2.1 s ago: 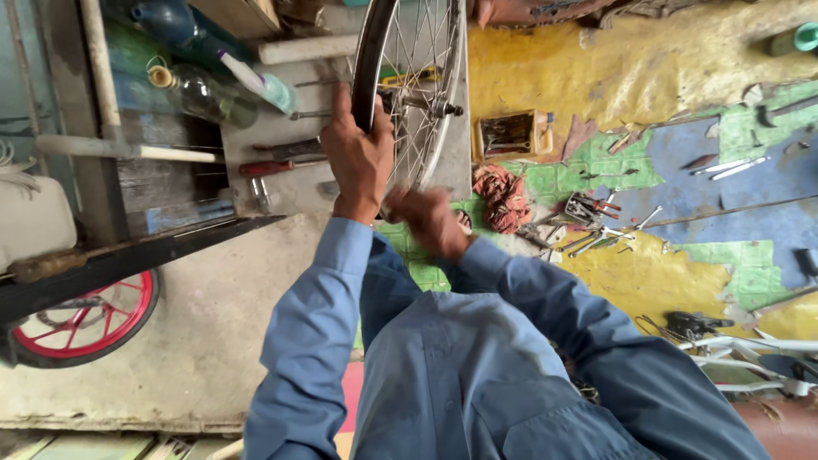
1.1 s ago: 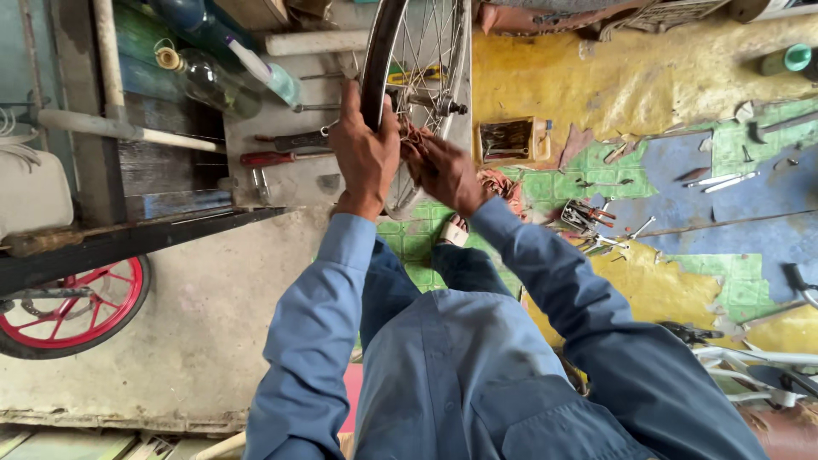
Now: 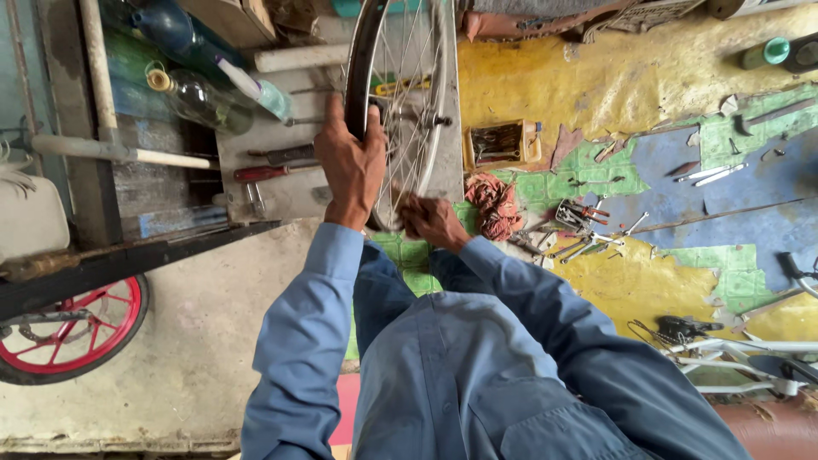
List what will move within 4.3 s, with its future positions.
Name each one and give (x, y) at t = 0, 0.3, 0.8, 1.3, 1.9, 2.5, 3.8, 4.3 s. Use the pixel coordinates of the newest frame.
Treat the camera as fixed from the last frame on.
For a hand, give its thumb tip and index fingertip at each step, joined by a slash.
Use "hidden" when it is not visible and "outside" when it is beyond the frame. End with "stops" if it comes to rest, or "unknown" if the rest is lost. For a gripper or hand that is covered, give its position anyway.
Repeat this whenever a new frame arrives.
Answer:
spoked metal bicycle wheel: (394, 112) (392, 124) (394, 110) (393, 107) (410, 110) (415, 108) (420, 101) (426, 102)
small reddish cleaning rag: (409, 211) (436, 173) (430, 182) (430, 156) (443, 140) (453, 110) (487, 45) (459, 90)
left hand: (374, 110)/(356, 101) (361, 87)/(343, 78) (361, 67)/(343, 65) (358, 72)/(345, 68) (387, 82)/(374, 71) (400, 82)/(381, 52) (406, 81)/(388, 44) (414, 79)/(399, 45)
right hand: (402, 210)/(403, 211) (438, 172)/(432, 165) (420, 158)/(412, 162) (414, 141)/(424, 146) (437, 137)/(433, 119) (451, 96)/(446, 90) (497, 47)/(491, 37) (470, 92)/(456, 79)

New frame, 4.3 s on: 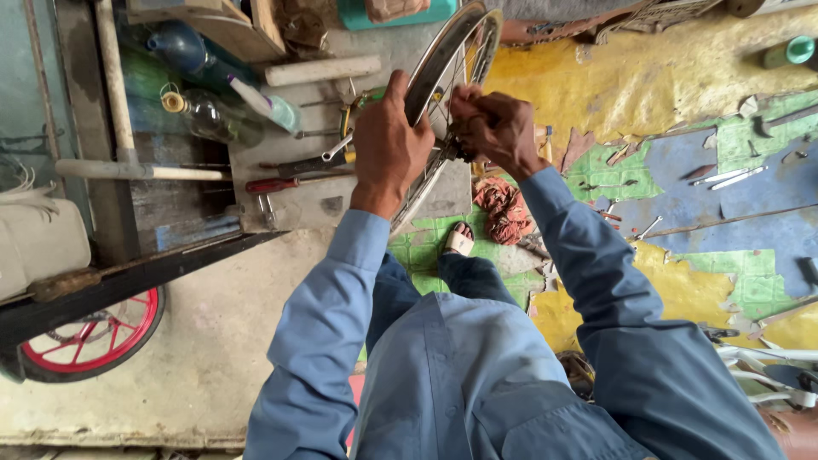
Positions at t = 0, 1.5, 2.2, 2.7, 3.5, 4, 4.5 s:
spoked metal bicycle wheel: (432, 130) (433, 132) (471, 136) (508, 155) (438, 148) (436, 142) (442, 142)
small reddish cleaning rag: (465, 112) (452, 159) (547, 147) (675, 119) (448, 143) (444, 129) (449, 163)
left hand: (420, 108)/(405, 75) (445, 109)/(393, 51) (488, 156)/(504, 101) (508, 147)/(513, 122) (469, 90)/(429, 93) (459, 62)/(421, 74) (468, 69)/(421, 59)
right hand: (476, 114)/(463, 102) (456, 189)/(468, 186) (525, 192)/(561, 171) (680, 145)/(678, 152) (448, 135)/(450, 151) (439, 146)/(443, 136) (447, 170)/(443, 156)

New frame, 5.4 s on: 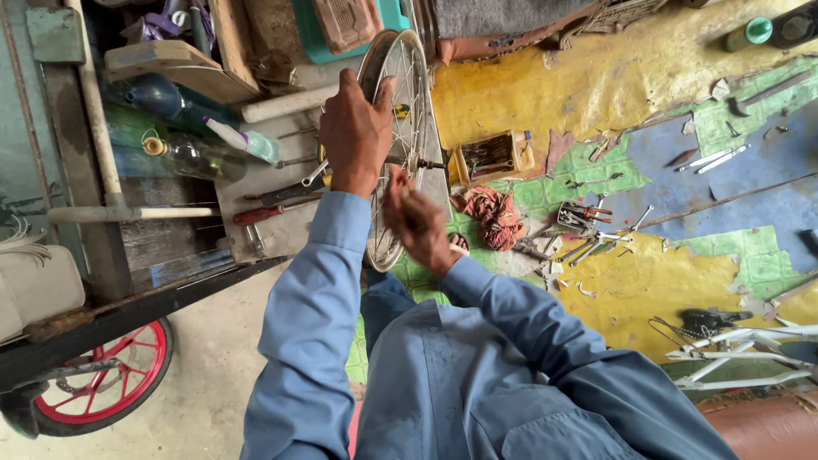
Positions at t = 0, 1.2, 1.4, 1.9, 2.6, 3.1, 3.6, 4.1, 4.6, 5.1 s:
spoked metal bicycle wheel: (390, 156) (386, 155) (389, 152) (385, 152) (374, 155) (370, 152) (370, 153) (383, 152) (394, 153) (391, 156)
small reddish cleaning rag: (396, 189) (408, 210) (395, 229) (410, 195) (408, 196) (413, 175) (421, 179) (419, 161) (430, 121) (430, 106)
left hand: (391, 80)/(353, 80) (378, 76)/(345, 81) (382, 72)/(345, 76) (376, 73)/(341, 79) (358, 82)/(334, 93) (350, 79)/(320, 92) (358, 84)/(323, 83) (375, 87)/(342, 90) (402, 96)/(370, 98) (398, 101)/(367, 108)
right hand: (392, 211)/(388, 208) (417, 197)/(405, 195) (394, 220)/(390, 240) (403, 185)/(404, 191) (400, 196)/(403, 199) (414, 158)/(411, 159) (417, 152)/(413, 150) (412, 166)/(413, 164) (431, 120)/(421, 113) (422, 109)/(418, 110)

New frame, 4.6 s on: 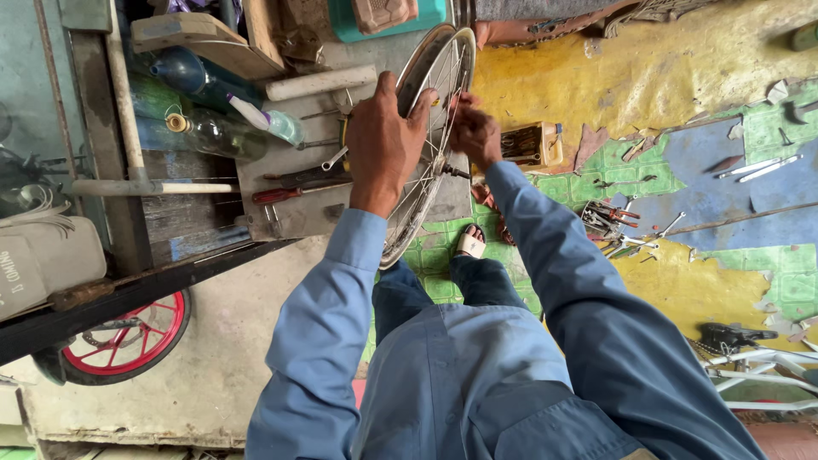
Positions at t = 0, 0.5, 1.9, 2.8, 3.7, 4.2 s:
spoked metal bicycle wheel: (419, 153) (415, 157) (411, 165) (405, 161) (387, 174) (377, 184)
small reddish cleaning rag: (459, 115) (461, 101) (461, 91) (433, 134) (392, 129) (366, 137)
left hand: (433, 94)/(398, 93) (428, 99)/(394, 104) (427, 112)/(392, 105) (406, 100)/(369, 94) (366, 91)/(369, 103) (342, 102)/(375, 121)
right hand: (460, 114)/(450, 106) (452, 103)/(447, 104) (452, 73)/(449, 90) (433, 134)/(431, 137) (384, 134)/(387, 131) (363, 153)/(363, 119)

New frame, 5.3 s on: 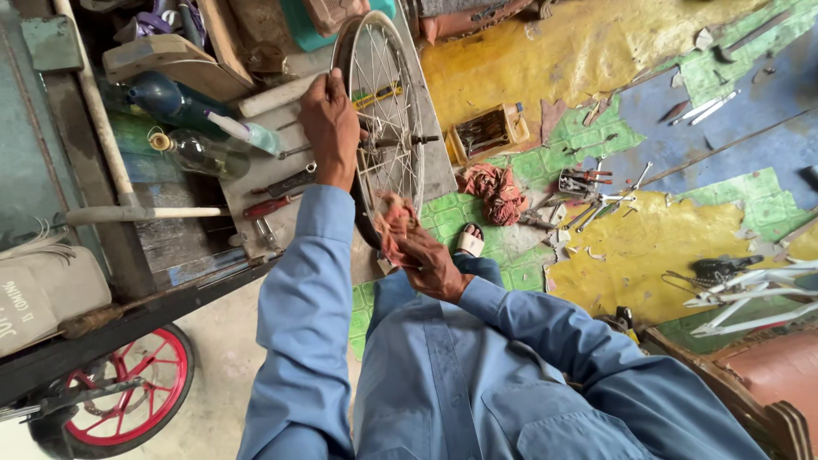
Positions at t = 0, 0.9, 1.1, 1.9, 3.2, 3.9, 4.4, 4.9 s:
spoked metal bicycle wheel: (381, 141) (421, 144) (423, 145) (416, 141) (402, 135) (411, 129) (411, 127) (399, 126)
small reddish cleaning rag: (396, 227) (469, 221) (422, 214) (396, 264) (401, 173) (426, 169) (428, 170) (461, 187)
left hand: (337, 74)/(350, 92) (411, 80)/(395, 124) (419, 83)/(404, 118) (410, 70)/(397, 107) (387, 65)/(381, 97) (409, 70)/(405, 95) (409, 69)/(405, 99) (377, 60)/(382, 88)
right hand: (406, 257)/(395, 236) (465, 222)/(464, 203) (414, 222)/(413, 207) (404, 241)/(396, 237) (395, 200)/(387, 183) (401, 182)/(395, 157) (414, 191)/(409, 170) (474, 178)/(465, 165)

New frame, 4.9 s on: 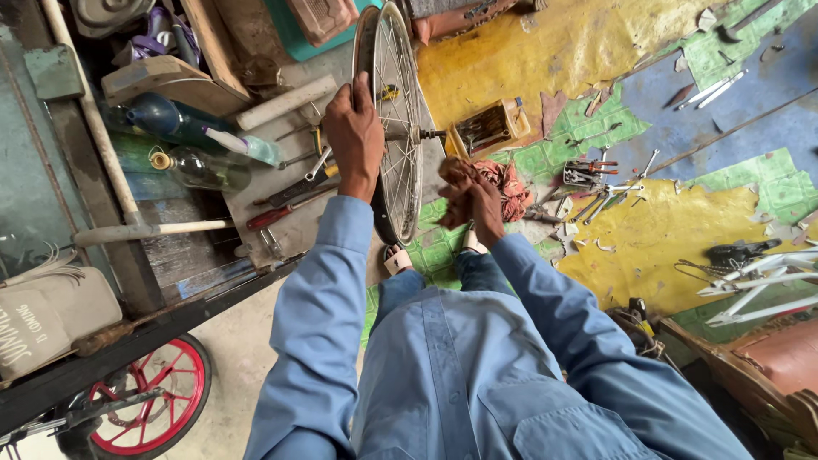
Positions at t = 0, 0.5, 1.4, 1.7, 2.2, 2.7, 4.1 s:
spoked metal bicycle wheel: (387, 133) (386, 139) (369, 135) (366, 133) (370, 136) (382, 142) (404, 134)
small reddish cleaning rag: (456, 189) (421, 137) (400, 145) (398, 140) (437, 111) (436, 123) (392, 271)
left hand: (361, 70)/(368, 97) (358, 106)/(361, 119) (350, 116)/(355, 123) (344, 110)/(354, 118) (326, 109)/(334, 122) (363, 107)/(359, 125) (396, 75)/(395, 99)
right hand: (469, 179)/(460, 166) (429, 126)/(416, 134) (394, 124)/(384, 133) (395, 119)/(386, 127) (445, 80)/(429, 74) (439, 128)/(435, 131) (393, 272)/(383, 267)

